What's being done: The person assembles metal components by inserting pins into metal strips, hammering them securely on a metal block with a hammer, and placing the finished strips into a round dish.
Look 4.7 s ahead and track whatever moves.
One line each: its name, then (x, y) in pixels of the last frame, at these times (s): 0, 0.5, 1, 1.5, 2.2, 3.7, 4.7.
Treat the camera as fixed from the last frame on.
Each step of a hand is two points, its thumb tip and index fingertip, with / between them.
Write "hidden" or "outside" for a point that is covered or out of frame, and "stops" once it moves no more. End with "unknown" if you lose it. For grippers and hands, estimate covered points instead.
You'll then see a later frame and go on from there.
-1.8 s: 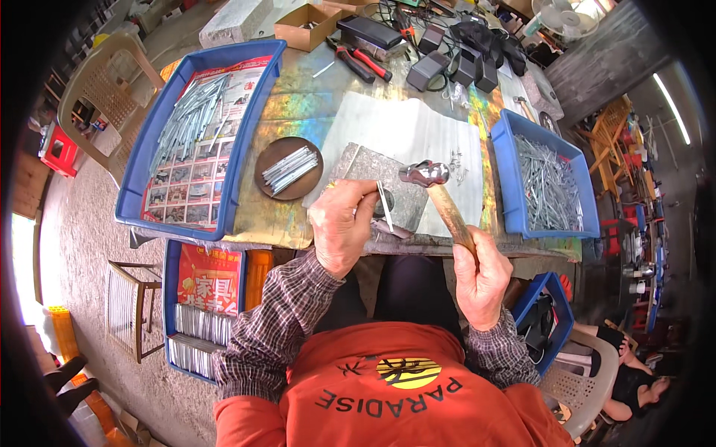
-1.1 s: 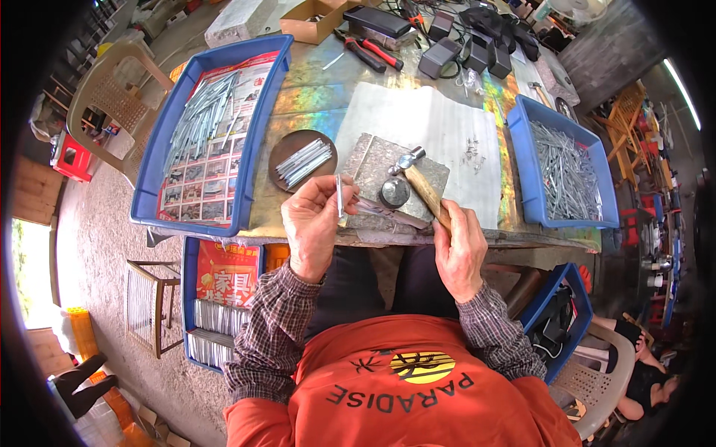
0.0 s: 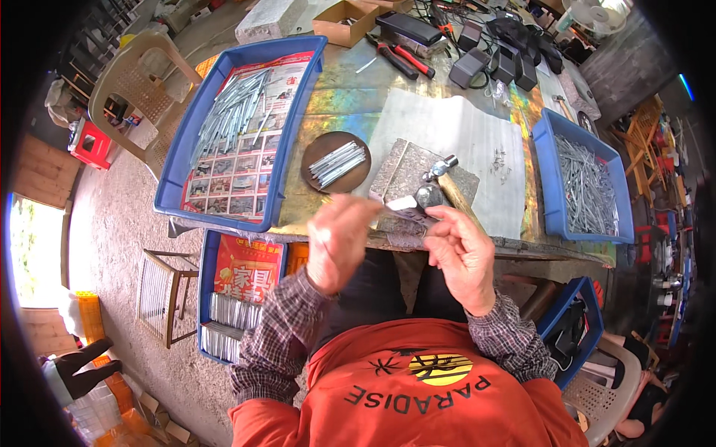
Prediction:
thin silver metal strip: (377, 200) (331, 163) hidden hidden hidden hidden hidden
thin silver metal strip: hidden hidden hidden hidden (284, 116) (408, 192) (407, 199)
left hand: (370, 215)/(375, 205) (327, 176)/(333, 173) (258, 130)/(257, 126) (250, 133)/(247, 134) (282, 130)/(282, 125) (418, 203)/(415, 200) (418, 213)/(417, 206)
right hand: (428, 237)/(428, 215) (449, 241)/(445, 231) (481, 221)/(477, 215) (501, 187)/(502, 182) (488, 179)/(487, 177) (442, 232)/(442, 220) (440, 232)/(445, 227)

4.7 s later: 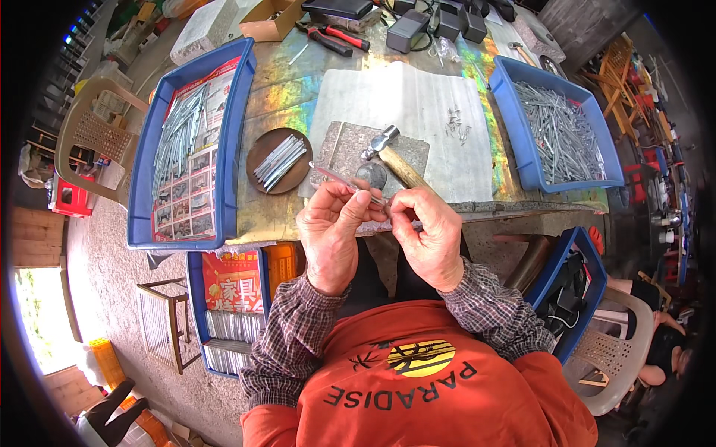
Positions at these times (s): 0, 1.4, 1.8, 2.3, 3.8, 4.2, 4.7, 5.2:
ball-peen hammer with wooden handle: (401, 167) (401, 167) (401, 167) (401, 167) (420, 167) (464, 190) (435, 185) (417, 176)
thin silver metal strip: (348, 183) (340, 155) (344, 157) (365, 161) (378, 183) (375, 184) (378, 183) (381, 187)
left hand: (363, 196)/(361, 188) (352, 165)/(351, 161) (354, 167)/(353, 163) (363, 175)/(362, 163) stops
right hand: (393, 211)/(395, 205) (406, 204)/(412, 200) (406, 205)/(413, 199) (379, 176)/(380, 148) (439, 202)/(445, 176) (457, 224)/(473, 199) (446, 224)/(457, 198) (444, 217)/(450, 190)

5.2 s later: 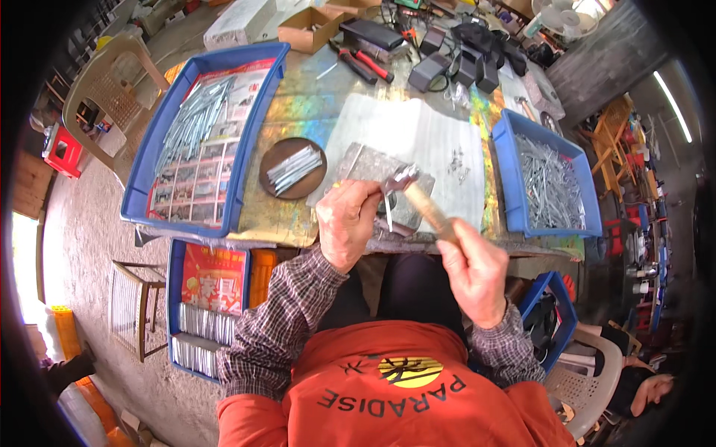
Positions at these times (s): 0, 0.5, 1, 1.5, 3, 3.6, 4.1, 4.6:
ball-peen hammer with wooden handle: (424, 203) (436, 201) (409, 196) stops
thin silver metal strip: (388, 209) (344, 187) (326, 197) (379, 221) hidden hidden hidden hidden
left hand: (376, 196)/(377, 188) (355, 178)/(357, 174) (338, 188)/(339, 184) (373, 233)/(378, 214) (244, 141)/(247, 136) (226, 115)/(221, 114) (227, 126)/(222, 128) (235, 124)/(233, 121)
right hand: (443, 242)/(451, 219) (445, 227)/(454, 208) (422, 229)/(429, 202) (378, 250)/(376, 228) (413, 232)/(407, 224) (424, 220)/(420, 212) (459, 197)/(459, 193) (457, 182)/(456, 175)

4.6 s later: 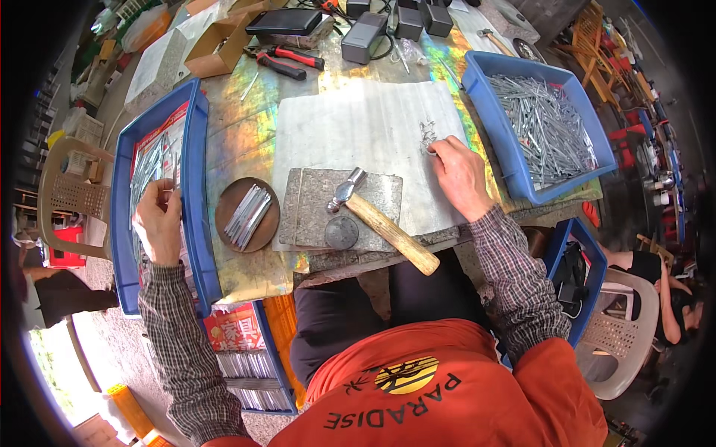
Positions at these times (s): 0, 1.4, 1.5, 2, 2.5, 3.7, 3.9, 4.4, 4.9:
thin silver metal strip: (176, 173) (310, 223) (315, 230) (319, 241) (315, 246) (298, 213) (303, 210) (333, 212) (325, 234)
small metal pin: hidden (384, 243) (373, 253) (367, 258) (367, 254) hidden hidden hidden hidden
left hand: (175, 191)/(174, 188) (322, 233)/(323, 220) (327, 239)/(327, 224) (330, 252)/(330, 235) (331, 256)/(328, 242) (316, 218)/(316, 213) (320, 217)/(320, 211) (329, 222)/(327, 216) (331, 228)/(333, 216)
right hand: (437, 157)/(433, 149) (399, 237)/(395, 234) (386, 248)/(384, 244) (375, 258)/(376, 254) (376, 255)/(378, 256) (382, 246)/(388, 243) (381, 246)/(388, 244) (376, 235)/(375, 222) (331, 242)/(326, 234)

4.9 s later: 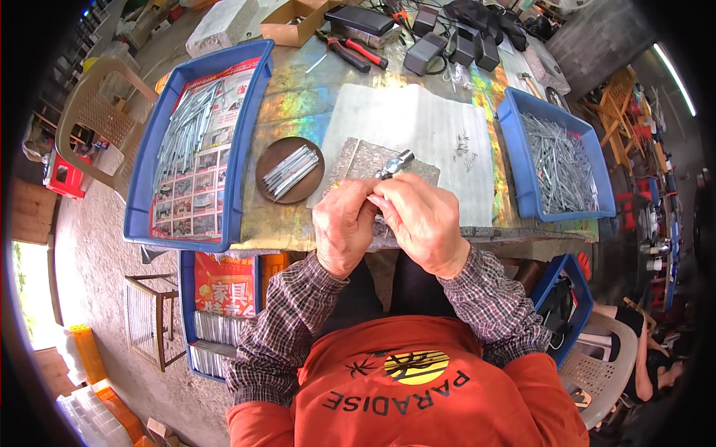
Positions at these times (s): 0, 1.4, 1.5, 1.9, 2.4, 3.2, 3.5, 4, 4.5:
ball-peen hammer with wooden handle: (402, 171) (434, 210) (444, 212) (452, 213) (434, 208) (443, 195) (422, 188) (414, 191) (414, 191)
thin silver metal strip: (373, 194) (390, 205) (388, 203) (390, 202) (392, 207) (355, 185) (333, 185) (378, 237) (381, 240)
left hand: (374, 195)/(381, 182) (374, 191)/(377, 181) (376, 191)/(376, 183) (378, 191)/(378, 185) (378, 193)/(379, 186) (358, 177)/(362, 169) (344, 178)/(346, 173) (377, 227)/(379, 212) (380, 249)/(384, 226)
right hand: (378, 201)/(379, 190) (453, 238)/(460, 219) (458, 245)/(470, 224) (453, 244)/(462, 221) (453, 245)/(460, 223) (453, 221)/(461, 203) (440, 217)/(446, 193) (392, 255)/(393, 223) (387, 245)/(387, 235)

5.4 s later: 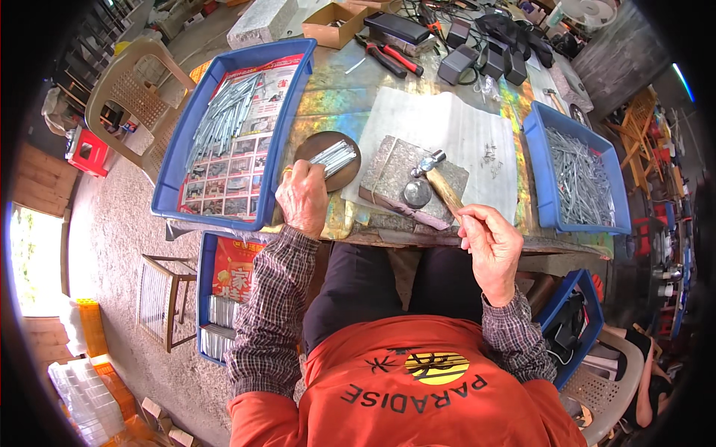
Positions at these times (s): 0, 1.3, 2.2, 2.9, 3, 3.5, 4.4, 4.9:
thin silver metal strip: hidden hidden hidden (272, 105) (269, 109) (254, 113) (346, 158) (359, 171)
left hand: (319, 174)/(320, 170) (244, 119)/(235, 117) (261, 98)/(254, 96) (267, 115)/(262, 109) (262, 121)/(257, 116) (257, 126)/(253, 125) (356, 171)/(358, 170) (367, 184)/(367, 175)
right hand: (464, 219)/(460, 211) (468, 204)/(464, 202) (466, 208)/(462, 206) (463, 211)/(461, 207) (466, 212)/(464, 208) (485, 222)/(483, 219) (490, 185)/(490, 180) (481, 169)/(482, 169)

